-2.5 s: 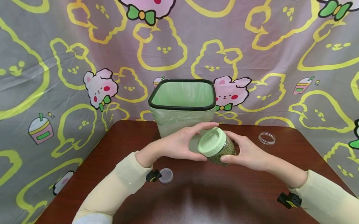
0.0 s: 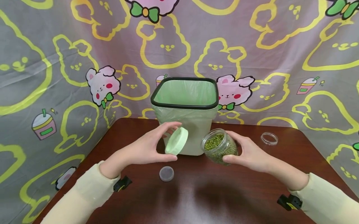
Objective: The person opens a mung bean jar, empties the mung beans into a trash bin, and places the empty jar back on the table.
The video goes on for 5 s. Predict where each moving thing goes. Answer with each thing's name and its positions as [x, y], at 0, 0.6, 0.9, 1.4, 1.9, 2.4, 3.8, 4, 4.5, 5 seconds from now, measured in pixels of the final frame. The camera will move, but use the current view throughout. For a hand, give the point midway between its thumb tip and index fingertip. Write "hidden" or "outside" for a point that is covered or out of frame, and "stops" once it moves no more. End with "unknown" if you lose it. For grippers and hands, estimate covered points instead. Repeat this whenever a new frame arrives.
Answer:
light green jar lid: [177, 141] [147, 153] [143, 159] [143, 167] stops
clear jar of mung beans: [220, 147] [219, 146] [219, 146] [220, 146] [219, 146] [220, 146] [218, 145] [219, 145] [222, 129] [229, 105]
left hand: [179, 141] [150, 154] [144, 160] [143, 170] [143, 171] [144, 169] [166, 93] [166, 94] unknown
right hand: [219, 145] [219, 145] [219, 145] [220, 145] [219, 145] [220, 144] [218, 144] [219, 142] [223, 126] [231, 102]

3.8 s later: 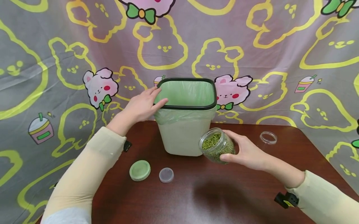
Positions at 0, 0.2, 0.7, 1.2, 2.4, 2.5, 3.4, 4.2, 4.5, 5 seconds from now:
clear jar of mung beans: [217, 146] [217, 145] [220, 129] [227, 105] [212, 70] [210, 70] [207, 66] [203, 65] stops
right hand: [217, 144] [217, 143] [221, 126] [228, 102] [214, 67] [212, 67] [206, 66] [198, 67] [199, 66] [197, 64]

